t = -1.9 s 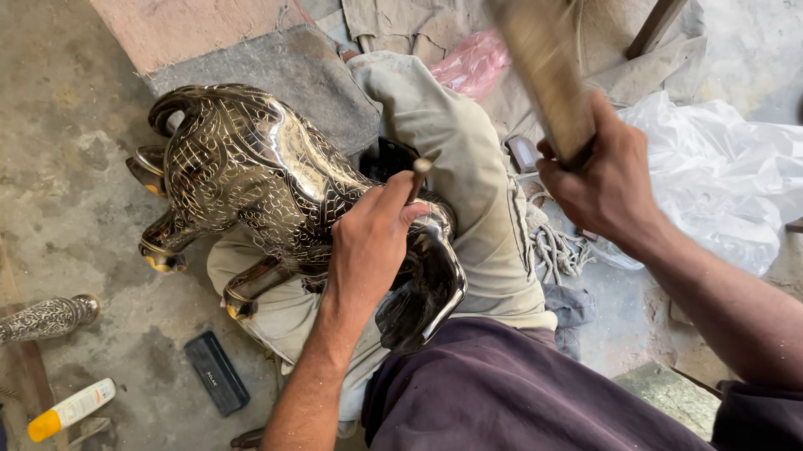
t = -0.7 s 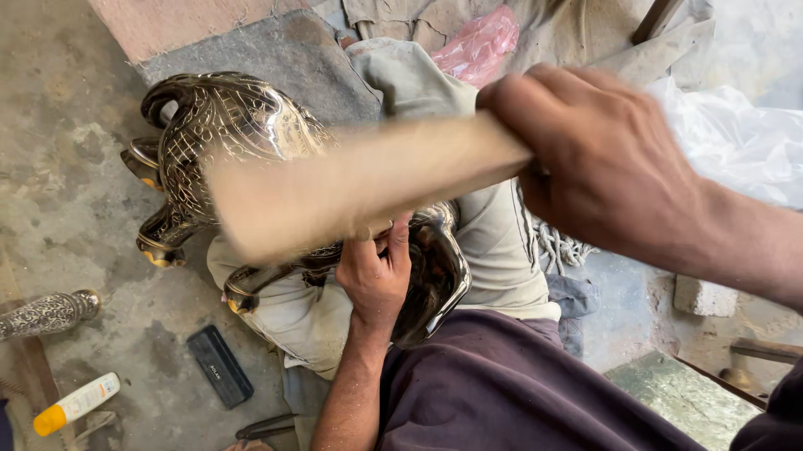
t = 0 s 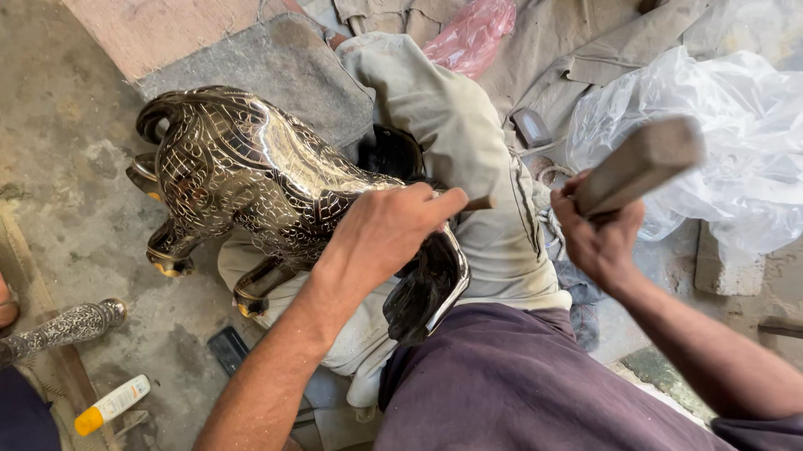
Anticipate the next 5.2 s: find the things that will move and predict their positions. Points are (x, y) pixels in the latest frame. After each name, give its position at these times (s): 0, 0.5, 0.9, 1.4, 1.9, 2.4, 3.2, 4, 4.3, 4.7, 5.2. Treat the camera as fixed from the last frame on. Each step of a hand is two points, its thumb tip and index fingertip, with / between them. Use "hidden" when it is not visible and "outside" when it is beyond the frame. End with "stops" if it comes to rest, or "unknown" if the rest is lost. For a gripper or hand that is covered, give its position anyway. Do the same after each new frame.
engraved metal elephant figurine: (286, 190) (286, 190) (286, 190) (286, 190) (286, 190) (286, 190) (286, 190) (287, 230) (304, 234) (326, 199) (326, 199)
wooden mallet stick: (627, 173) (598, 137) (541, 209) (556, 185) (570, 165) (549, 192) (577, 205) (531, 321) (514, 343) (517, 233) (484, 101)
small engraving chisel: (469, 205) (424, 168) (464, 193) (442, 188) (429, 192) (464, 198) (460, 222) (233, 322) (173, 314) (194, 359) (286, 257)
left hand: (432, 211)/(450, 198) (428, 201)/(418, 161) (435, 201)/(444, 186) (427, 213)/(439, 183) (435, 218)/(428, 178) (443, 214)/(453, 191) (449, 232)/(451, 210) (256, 317)/(245, 311) (203, 310)/(192, 308) (220, 334)/(196, 340) (310, 258)/(283, 248)
right hand: (562, 201)/(571, 190) (555, 204)/(582, 173) (534, 249)/(557, 222) (561, 219)/(575, 190) (562, 215)/(593, 183) (531, 244)/(567, 214) (538, 246)/(573, 225) (470, 320)/(477, 290) (466, 352)/(474, 318) (489, 301)/(488, 263) (488, 203)/(503, 142)

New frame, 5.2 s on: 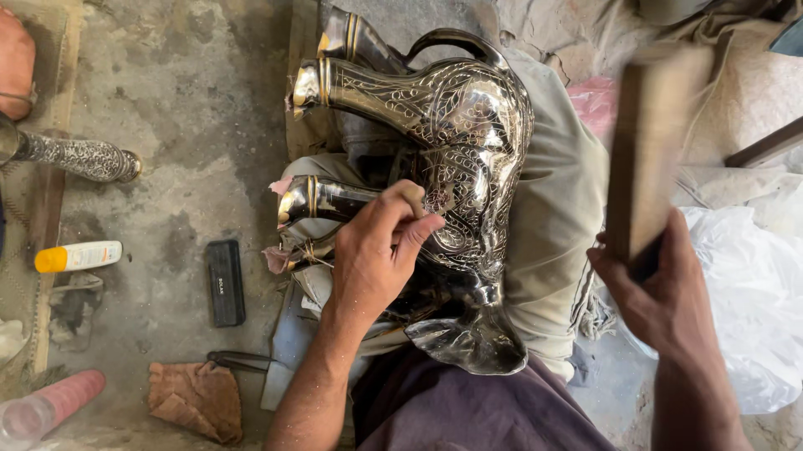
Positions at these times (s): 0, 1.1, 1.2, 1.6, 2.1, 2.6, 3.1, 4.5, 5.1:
wooden mallet stick: (646, 169) (568, 166) (569, 126) (531, 164) (513, 171) (495, 236) (562, 192) (544, 169) (583, 145)
small engraving chisel: (417, 208) (422, 214) (417, 209) (410, 220) (408, 232) (392, 227) (375, 221) (418, 222) (436, 203)
left hand: (440, 220)/(419, 199) (442, 219)/(424, 208) (437, 222)/(420, 206) (434, 223)/(419, 223) (431, 231)/(416, 229) (437, 259)/(435, 253) (405, 230)/(373, 209) (436, 229)/(422, 217) (454, 216)/(440, 191)
right hand: (598, 254)/(636, 210) (648, 176)/(626, 129) (636, 174)/(632, 116) (586, 152)/(565, 113) (583, 165)/(563, 131) (518, 187)/(487, 172) (640, 194)/(625, 150) (601, 155)/(575, 122) (653, 148)/(617, 102)

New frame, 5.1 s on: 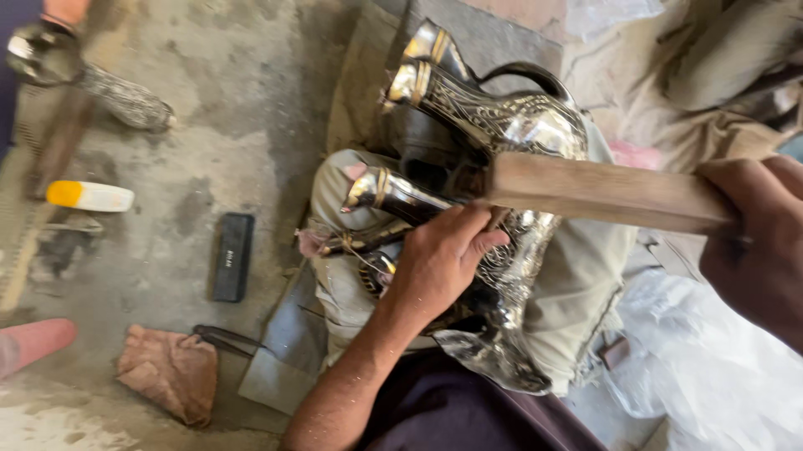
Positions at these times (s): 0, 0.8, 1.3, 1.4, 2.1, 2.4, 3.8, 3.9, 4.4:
wooden mallet stick: (646, 198) (659, 195) (660, 184) (626, 211) (606, 189) (582, 248) (689, 346) (616, 304) (726, 219)
small engraving chisel: (492, 218) (484, 215) (490, 206) (481, 213) (426, 258) hidden (571, 268) (564, 252) (514, 217)
left hand: (508, 235)/(497, 207) (501, 230)/(491, 205) (498, 224)/(492, 196) (487, 235)/(476, 213) (461, 246)/(448, 244) (472, 259)/(462, 246) (536, 251)/(535, 250) (539, 242)/(559, 241) (513, 239)/(515, 208)
right hand: (712, 216)/(692, 168) (709, 208)/(707, 185) (704, 215)/(731, 180) (694, 209)/(706, 186) (644, 192)/(661, 184) (628, 223)/(638, 196) (593, 340)/(620, 338) (598, 337)/(626, 329) (656, 250)/(686, 211)

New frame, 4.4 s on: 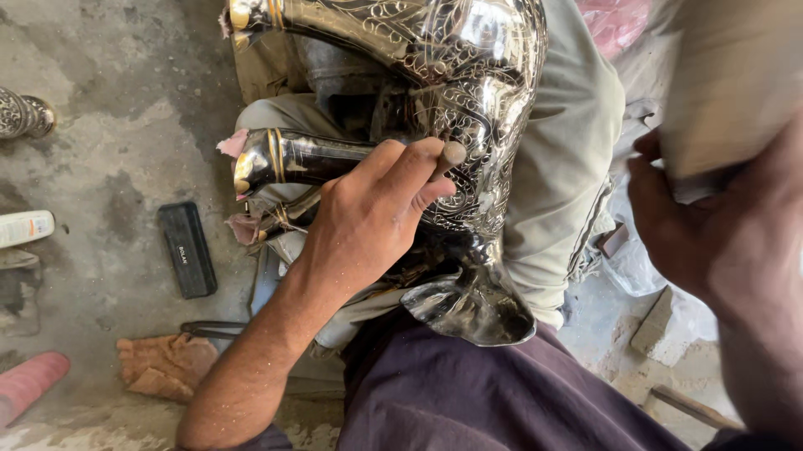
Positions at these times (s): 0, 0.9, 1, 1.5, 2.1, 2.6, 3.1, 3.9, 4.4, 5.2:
wooden mallet stick: (721, 106) (399, 270) (448, 229) (371, 305) (387, 298) (527, 153) (566, 164) (576, 198) (502, 104) (537, 229)
small engraving chisel: (445, 163) (390, 221) (387, 225) (363, 249) (375, 251) hidden hidden (413, 186) (414, 209) (542, 221)
left hand: (452, 191)/(444, 151) (404, 223)/(397, 208) (401, 228)/(397, 214) (404, 221)/(375, 231) (414, 220)/(387, 230) (435, 216)/(417, 187) (437, 194)/(478, 155) (452, 192)/(434, 177) (445, 209)/(420, 201) (500, 223)/(534, 207)
right hand: (631, 165)/(665, 106) (545, 188)/(547, 153) (539, 202)/(524, 174) (451, 214)/(408, 198) (497, 219)/(443, 196) (612, 137)/(598, 111) (640, 180)/(655, 143) (560, 254)/(590, 239) (609, 158)/(620, 132) (530, 289)/(555, 265)

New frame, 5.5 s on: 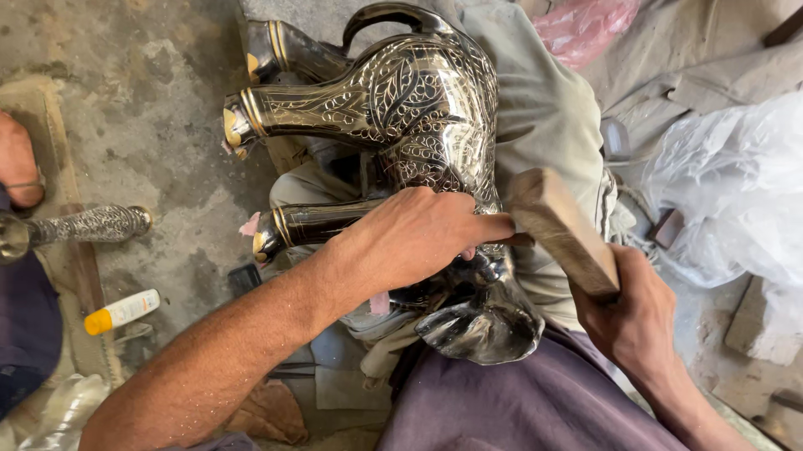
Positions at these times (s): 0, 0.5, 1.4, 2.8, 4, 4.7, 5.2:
wooden mallet stick: (571, 241) (557, 157) (503, 191) (643, 171) (538, 181) (570, 175) (671, 252)
small engraving chisel: (508, 239) (422, 217) hidden (455, 203) (374, 236) (425, 207) (475, 223)
left hand: (471, 237)/(510, 225) (435, 240)/(427, 206) (442, 246)/(439, 217) (429, 230)/(437, 200) (402, 236)/(377, 230) (427, 236)/(422, 200) (432, 234)/(462, 208)
right hand: (565, 272)/(602, 257) (569, 251)/(593, 205) (577, 247)/(594, 220) (573, 254)/(604, 213) (615, 192)/(592, 155) (603, 211)/(627, 172) (579, 272)/(606, 263)

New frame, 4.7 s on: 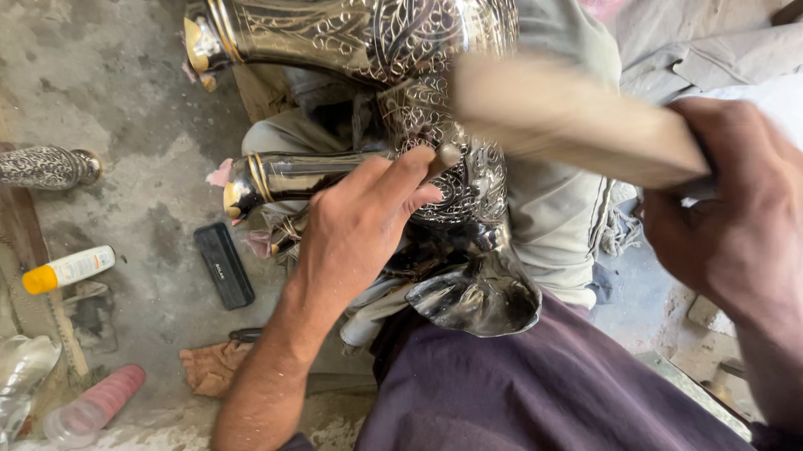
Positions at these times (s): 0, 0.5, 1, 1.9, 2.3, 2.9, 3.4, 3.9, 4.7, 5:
engraved metal elephant figurine: (439, 123) (439, 123) (439, 123) (439, 123) (439, 123) (439, 123) (439, 123) (439, 123) (448, 120) (446, 98)
wooden mallet stick: (609, 132) (700, 225) (598, 150) (596, 206) (559, 203) (701, 176) (570, 154) (591, 140) (521, 210) (521, 210)
small engraving chisel: (439, 163) (496, 183) (381, 190) (501, 196) (481, 179) (497, 180) (447, 182) (398, 184) (283, 258) (290, 262)
left hand: (439, 196)/(436, 155) (446, 194)/(482, 166) (418, 197)/(391, 181) (459, 196)/(496, 178) (451, 191)/(475, 173) (454, 190)/(480, 171) (425, 208)/(413, 186) (431, 189)/(402, 174) (297, 261)/(287, 247) (296, 265)/(291, 242)
right hand: (641, 174)/(681, 129) (595, 242)/(625, 233) (609, 195)/(642, 166) (624, 224)/(660, 203) (576, 240)/(598, 210) (611, 213)/(648, 197) (659, 171)/(644, 122) (637, 179)/(614, 110) (499, 333)/(503, 300) (550, 306)/(550, 287)

